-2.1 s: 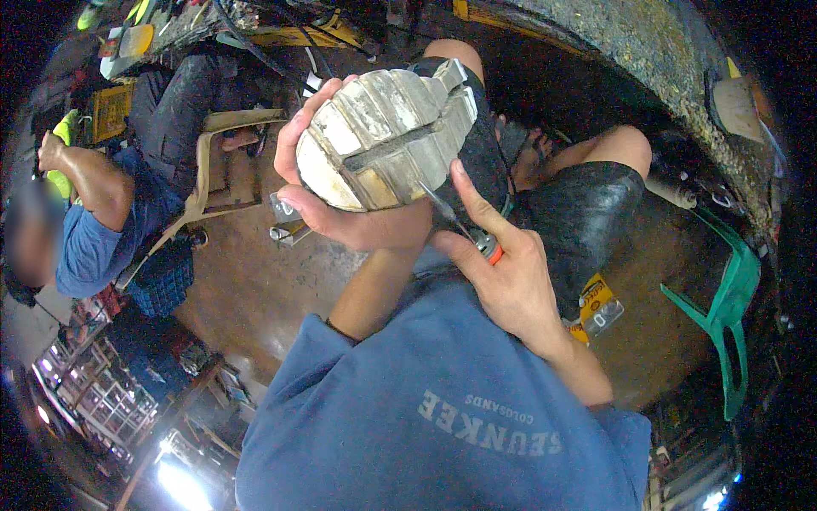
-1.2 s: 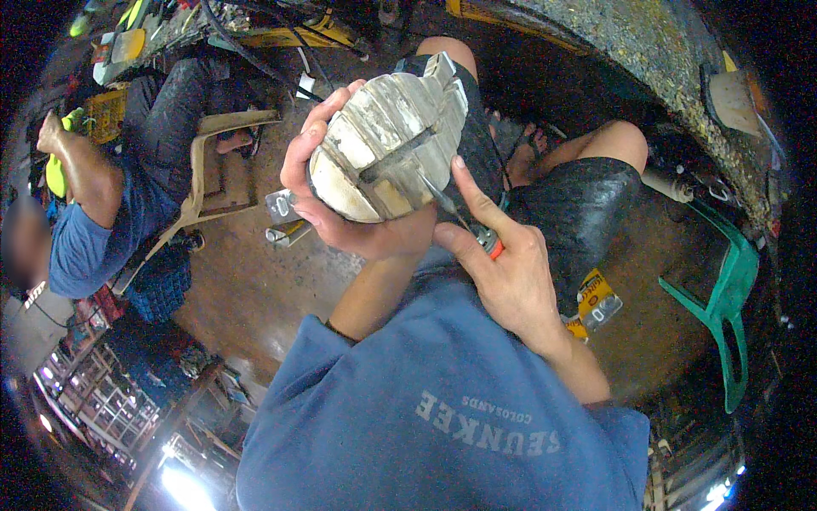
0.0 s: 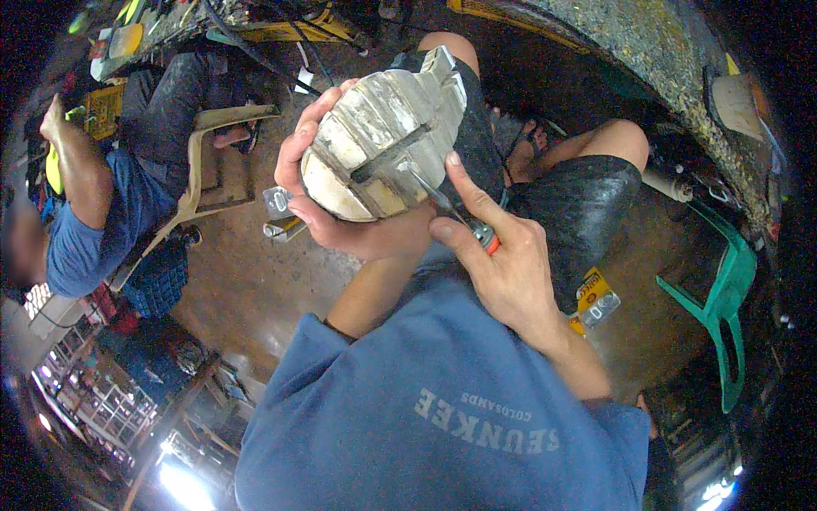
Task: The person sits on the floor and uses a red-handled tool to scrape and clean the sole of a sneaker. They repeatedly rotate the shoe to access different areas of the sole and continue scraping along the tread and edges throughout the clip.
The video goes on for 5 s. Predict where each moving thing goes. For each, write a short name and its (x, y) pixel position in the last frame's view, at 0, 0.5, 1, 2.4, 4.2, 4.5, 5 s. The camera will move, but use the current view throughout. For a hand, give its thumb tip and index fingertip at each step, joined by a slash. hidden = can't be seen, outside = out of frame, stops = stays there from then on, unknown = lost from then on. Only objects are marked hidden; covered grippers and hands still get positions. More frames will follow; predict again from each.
sneaker with worn white sole: (383, 143) (379, 143) (382, 141) (383, 142) (366, 131) (365, 130) (350, 106)
red-handled rotary tool: (485, 238) (481, 238) (484, 236) (491, 232) (474, 229) (475, 229) (489, 211)
left hand: (281, 215)/(301, 125) (276, 216)/(288, 131) (281, 216)/(296, 131) (284, 213)/(305, 125) (256, 187)/(281, 102) (253, 180)/(281, 98) (216, 122)/(269, 45)
right hand: (439, 231)/(452, 166) (435, 234)/(448, 161) (436, 231)/(450, 161) (445, 216)/(454, 156) (425, 225)/(435, 151) (425, 228)/(434, 151) (429, 219)/(432, 131)

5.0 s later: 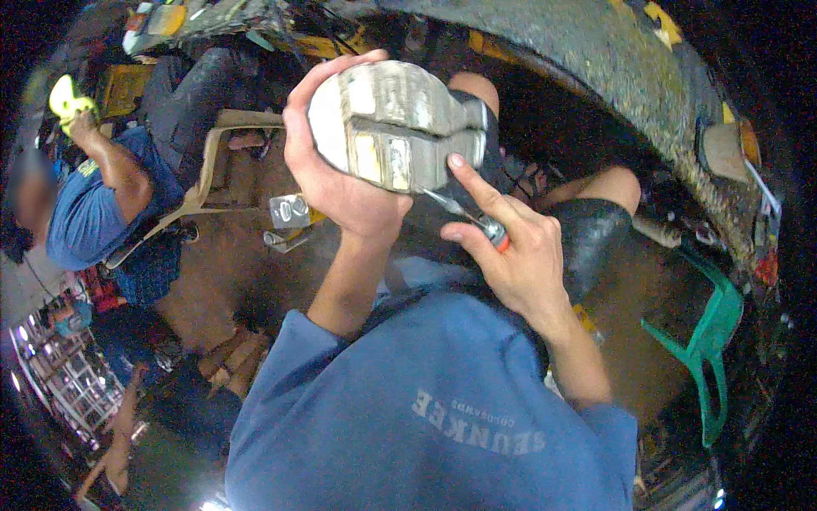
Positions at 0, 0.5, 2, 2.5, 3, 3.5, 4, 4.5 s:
sneaker with worn white sole: (393, 128) (404, 123) (409, 129) (404, 133) (402, 136) (415, 135) (416, 143) (410, 140)
red-handled rotary tool: (495, 235) (482, 237) (481, 234) (476, 242) (498, 242) (489, 241) (489, 239) (484, 245)
left hand: (272, 116)/(333, 59) (311, 62)/(390, 40) (315, 69)/(387, 47) (307, 79)/(379, 51) (285, 107)/(368, 57) (308, 138)/(383, 75) (315, 149)/(383, 81) (305, 148)/(375, 77)
right hand: (442, 238)/(455, 161) (434, 232)/(452, 155) (430, 223)/(454, 155) (423, 235)/(446, 161) (430, 227)/(462, 141) (440, 227)/(459, 163) (440, 225)/(461, 165) (433, 238)/(455, 167)

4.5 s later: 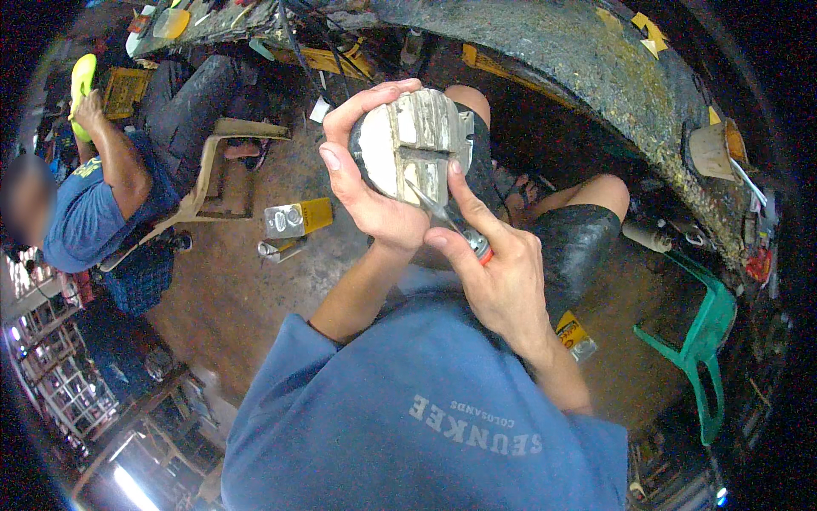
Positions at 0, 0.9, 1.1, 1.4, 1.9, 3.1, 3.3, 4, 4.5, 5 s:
sneaker with worn white sole: (410, 146) (404, 165) (407, 169) (412, 171) (415, 173) (417, 177) (421, 178) stops
red-handled rotary tool: (479, 248) (474, 273) (476, 274) (483, 273) stops
left hand: (311, 150)/(378, 86) (291, 198)/(346, 119) (297, 208)/(352, 129) (307, 218)/(361, 139) (311, 226)/(364, 144) (323, 231)/(377, 152) (329, 231)/(382, 151) (330, 228)/(386, 151) stops
right hand: (429, 242)/(450, 174) (437, 267)/(447, 206) (439, 265)/(452, 204) (436, 266)/(457, 200) (440, 264)/(457, 201) (440, 262)/(456, 204) (442, 262)/(459, 207) (435, 261)/(464, 196) stops

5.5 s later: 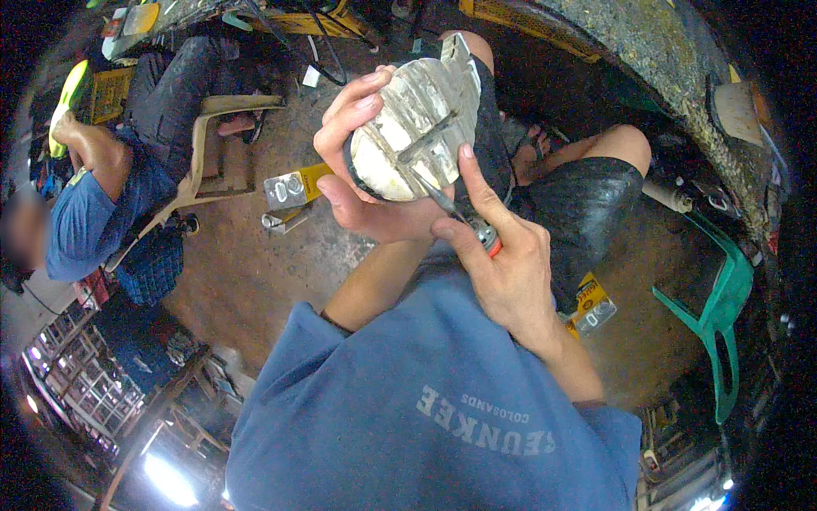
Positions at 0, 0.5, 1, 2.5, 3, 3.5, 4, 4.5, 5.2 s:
sneaker with worn white sole: (412, 128) (414, 125) (397, 102) (423, 102) (421, 101) (441, 102) (487, 109) (517, 112) (508, 120)
red-handled rotary tool: (488, 240) (488, 237) (517, 196) (513, 197) (505, 200) (534, 197) (560, 209) (592, 196) (582, 207)
left hand: (307, 195)/(364, 103) (301, 182)/(362, 93) (254, 41)/(386, 10) (306, 16)/(434, 22) (285, 32)/(426, 20) (300, 29)/(466, 29) (343, 15)/(511, 43) (405, 14)/(549, 61) (497, 114)/(548, 83)
right hand: (437, 225)/(461, 151) (440, 230)/(458, 155) (453, 194)/(464, 103) (442, 196)/(468, 98) (437, 188)/(471, 100) (470, 174)/(495, 108) (503, 191)/(523, 126) (536, 167)/(544, 127) (526, 190)/(540, 115)

